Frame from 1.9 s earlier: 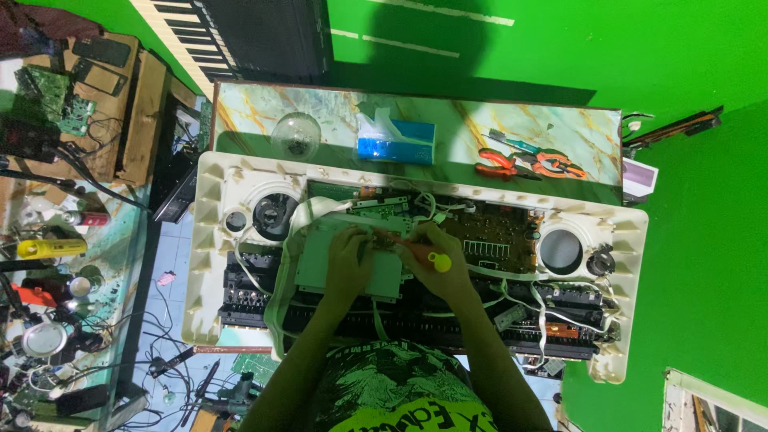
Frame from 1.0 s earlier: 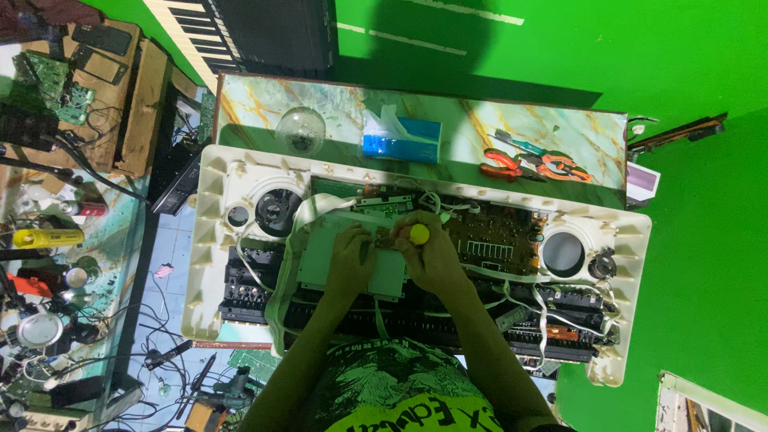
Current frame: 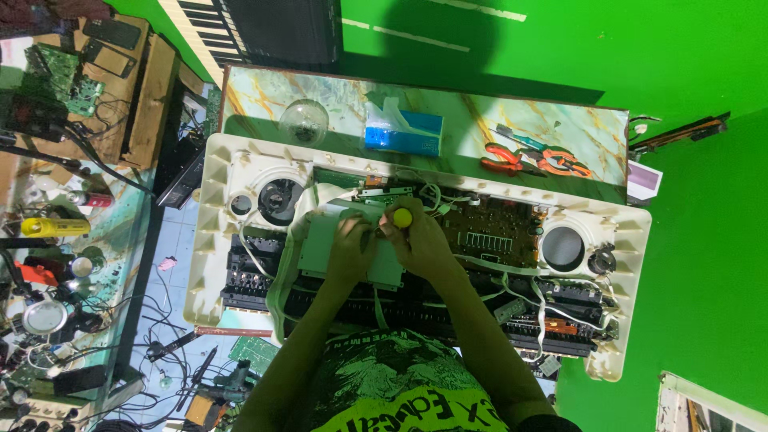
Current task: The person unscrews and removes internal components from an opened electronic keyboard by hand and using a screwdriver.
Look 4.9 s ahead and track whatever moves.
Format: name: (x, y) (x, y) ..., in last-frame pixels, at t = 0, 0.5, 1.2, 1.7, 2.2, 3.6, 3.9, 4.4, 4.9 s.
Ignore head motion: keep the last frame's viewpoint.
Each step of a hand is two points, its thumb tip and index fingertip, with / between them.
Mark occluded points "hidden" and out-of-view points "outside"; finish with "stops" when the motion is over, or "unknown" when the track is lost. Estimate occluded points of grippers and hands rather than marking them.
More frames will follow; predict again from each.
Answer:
right hand: (382, 225)/(395, 206) (388, 223)/(400, 204) (385, 224)/(397, 206) (384, 224)/(396, 207) (386, 217)/(402, 202) (385, 229)/(386, 210) (384, 218)/(397, 187) (379, 219)/(382, 199) (385, 211)/(383, 200)

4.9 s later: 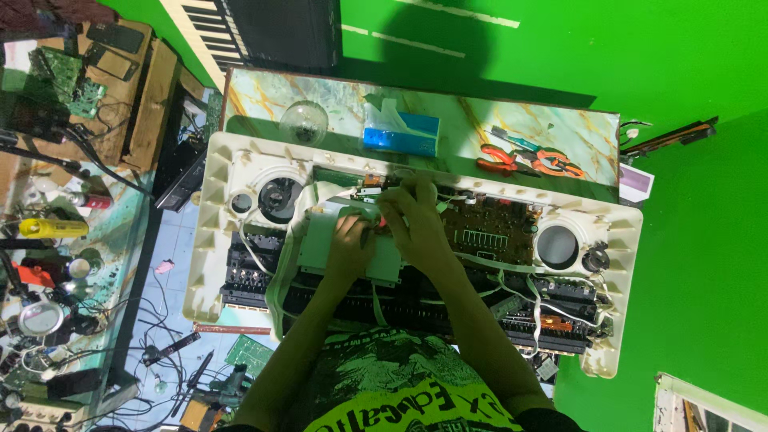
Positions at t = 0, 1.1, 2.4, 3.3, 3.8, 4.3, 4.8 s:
red screwdriver with yellow cap: (385, 218) (380, 219) (394, 214) (387, 211) (380, 216) (385, 223) (381, 233)
right hand: (385, 207)/(383, 196) (382, 226)/(374, 205) (394, 211)/(388, 205) (390, 213)/(382, 194) (373, 223)/(373, 200) (374, 233)/(379, 216) (377, 243)/(375, 221)

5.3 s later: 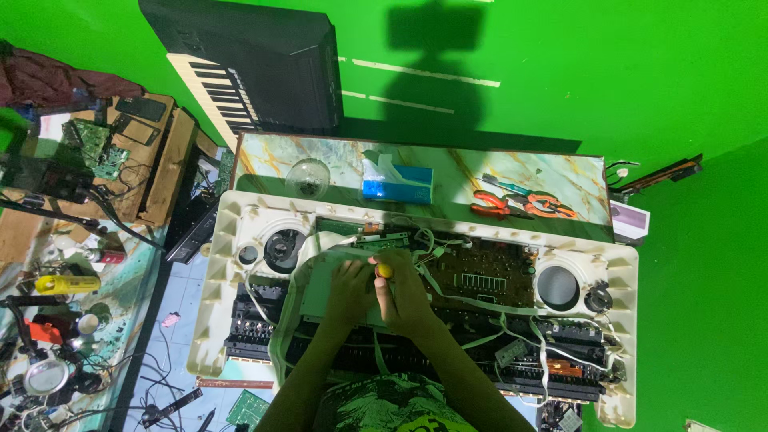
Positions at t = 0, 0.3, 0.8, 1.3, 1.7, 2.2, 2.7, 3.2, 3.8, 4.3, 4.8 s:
red screwdriver with yellow cap: (383, 271) (379, 272) (405, 278) (362, 302) (362, 312) (350, 296) stops
left hand: (377, 285)/(373, 268) (376, 285)/(371, 270) (366, 276)/(359, 271) (337, 296)/(333, 293) (341, 303)/(336, 295) (307, 267)/(302, 260) (282, 188)/(273, 184) (291, 193)/(280, 186) (287, 190)/(278, 196) (284, 182)/(287, 171) (300, 195)/(298, 189)
right hand: (375, 277)/(375, 258) (374, 280)/(383, 252) (420, 284)/(437, 270) (380, 317)/(388, 305) (379, 322)/(372, 295) (351, 269)/(350, 250) (317, 190)/(318, 176) (314, 191)/(322, 180) (318, 180)/(321, 186) (328, 182)/(332, 187) (316, 183)/(323, 181)

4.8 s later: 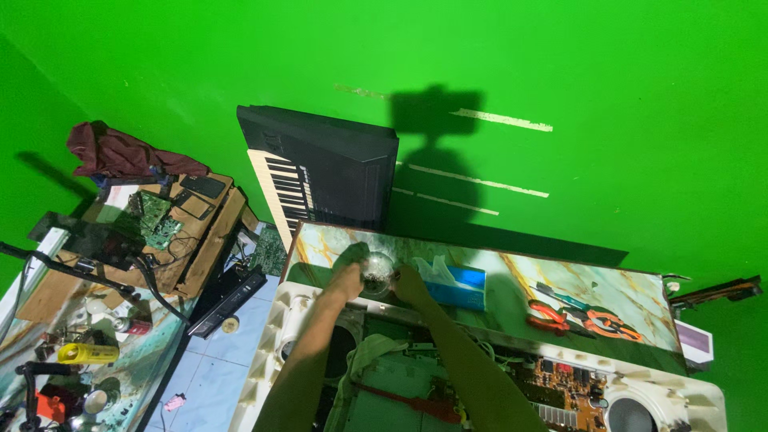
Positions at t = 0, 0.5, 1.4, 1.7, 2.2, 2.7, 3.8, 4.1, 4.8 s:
red screwdriver with yellow cap: (424, 407) (424, 407) (447, 408) (475, 422) (521, 398) (515, 393) (508, 384) stops
left hand: (360, 282)/(358, 275) (379, 307)/(381, 293) (420, 399)/(424, 386) (440, 404)/(441, 391) (444, 371)/(447, 362) (453, 373)/(457, 365) (449, 365)/(452, 360) (441, 359)/(443, 354) (457, 364)/(461, 358)
right hand: (382, 274)/(388, 273) (403, 311)/(408, 297) (451, 423)/(455, 396) (471, 425)/(472, 401) (508, 395)/(512, 377) (500, 390)/(504, 373) (494, 385)/(499, 367) stops

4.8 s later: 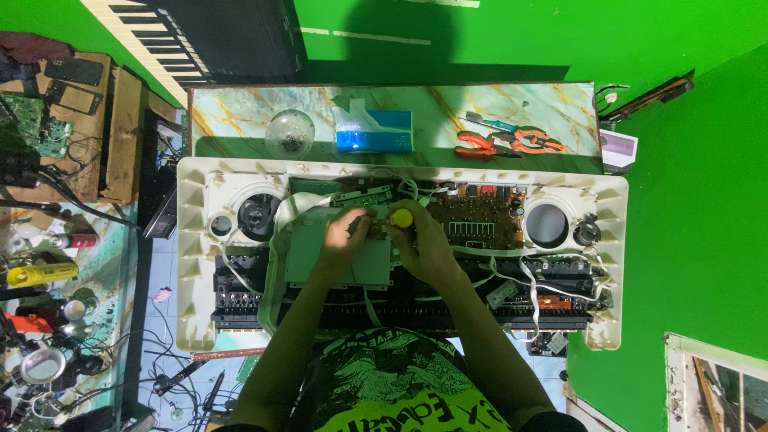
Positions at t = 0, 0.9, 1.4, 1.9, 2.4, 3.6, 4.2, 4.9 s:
red screwdriver with yellow cap: (397, 220) (397, 222) (390, 223) (387, 221) (379, 225) (387, 217) (384, 215) (391, 213)
left hand: (368, 218)/(373, 212) (384, 239)/(390, 224) (374, 238)/(383, 232) (374, 235)/(382, 231) (368, 242)/(381, 231) (373, 235)/(370, 235) (377, 233)/(376, 229) (378, 243)/(374, 230)
right hand: (390, 227)/(394, 209) (386, 227)/(399, 210) (373, 223)/(396, 213) (378, 223)/(395, 206) (369, 228)/(384, 199) (379, 221)/(391, 199) stops

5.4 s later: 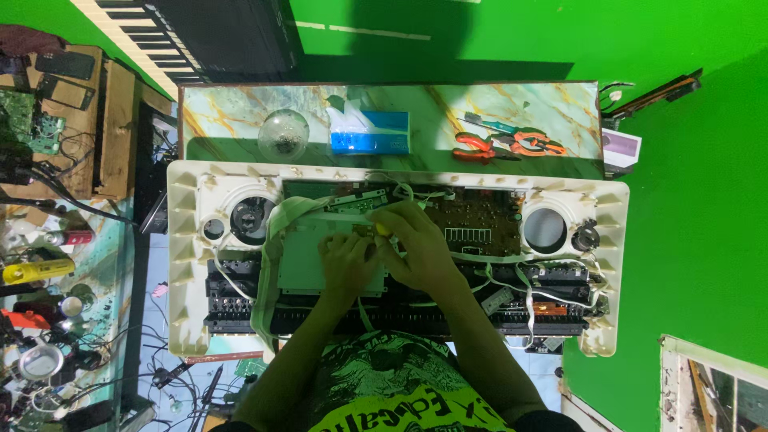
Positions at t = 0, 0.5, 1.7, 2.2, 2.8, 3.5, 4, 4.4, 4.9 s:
red screwdriver with yellow cap: (380, 230) (379, 226) (393, 239) (393, 245) (394, 242) (361, 247) hidden hidden hidden
left hand: (378, 248)/(370, 245) (376, 247)/(369, 238) (370, 237)/(363, 242) (372, 234)/(363, 236) (363, 234)/(352, 241) (280, 209)/(275, 205) (249, 157)/(247, 152) (255, 158)/(249, 159) (264, 167)/(250, 167)
right hand: (379, 240)/(372, 214) (369, 237)/(373, 212) (391, 239)/(389, 223) (393, 241)/(392, 224) (408, 224)/(407, 211) (321, 194)/(317, 187) (297, 155)/(294, 148) (283, 155)/(281, 149) (274, 153)/(274, 153)

